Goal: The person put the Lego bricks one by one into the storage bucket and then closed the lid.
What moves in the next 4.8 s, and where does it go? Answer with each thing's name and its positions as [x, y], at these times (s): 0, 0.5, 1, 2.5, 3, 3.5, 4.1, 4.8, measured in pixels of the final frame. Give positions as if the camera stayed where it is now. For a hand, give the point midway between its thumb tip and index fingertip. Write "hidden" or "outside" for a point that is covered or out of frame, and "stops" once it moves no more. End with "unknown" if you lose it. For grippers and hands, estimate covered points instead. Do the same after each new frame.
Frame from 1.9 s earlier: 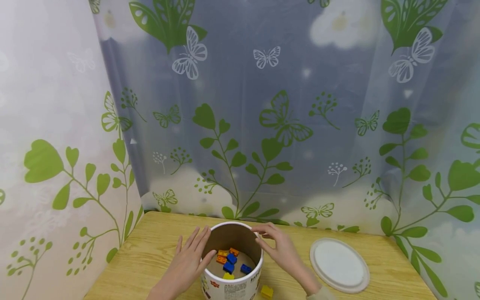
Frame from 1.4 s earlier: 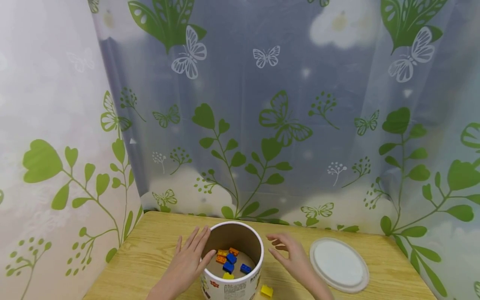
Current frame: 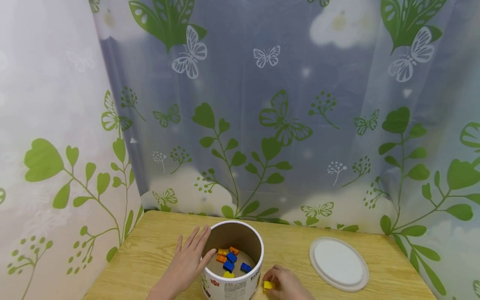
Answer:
yellow Lego brick: [268, 285] [276, 262] [278, 251] [239, 240] [240, 242] [243, 254] stops
right hand: [265, 280] [271, 257] [273, 246] [237, 236] [236, 239] [241, 232] [262, 231] [300, 237]

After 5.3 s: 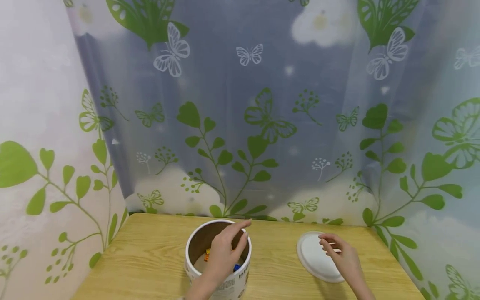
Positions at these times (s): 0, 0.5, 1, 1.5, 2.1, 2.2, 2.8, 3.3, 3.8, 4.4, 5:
round white bucket lid: [323, 256] [323, 256] [323, 256] [324, 256] [318, 266] [316, 268] [311, 278] [310, 279] [319, 272] [328, 258] [316, 244]
left hand: [251, 222] [290, 239] [295, 257] [287, 258] [283, 258] [282, 258] [280, 260] [280, 260] [285, 252] [291, 235] [277, 223]
right hand: [316, 233] [341, 238] [347, 247] [345, 253] [339, 259] [337, 260] [331, 269] [332, 271] [339, 259] [351, 244] [340, 231]

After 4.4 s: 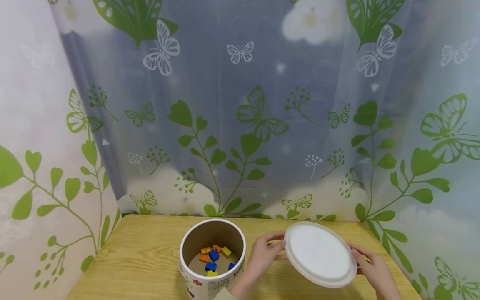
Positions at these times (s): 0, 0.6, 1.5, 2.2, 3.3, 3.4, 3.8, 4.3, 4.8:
round white bucket lid: [320, 254] [308, 241] [249, 235] [237, 235] [229, 213] [227, 213] [222, 225] [215, 238] [212, 245]
left hand: [285, 232] [271, 221] [218, 216] [206, 216] [195, 212] [194, 211] [191, 214] [186, 226] [184, 232]
right hand: [344, 239] [333, 227] [279, 221] [266, 224] [262, 217] [261, 215] [252, 216] [243, 227] [240, 235]

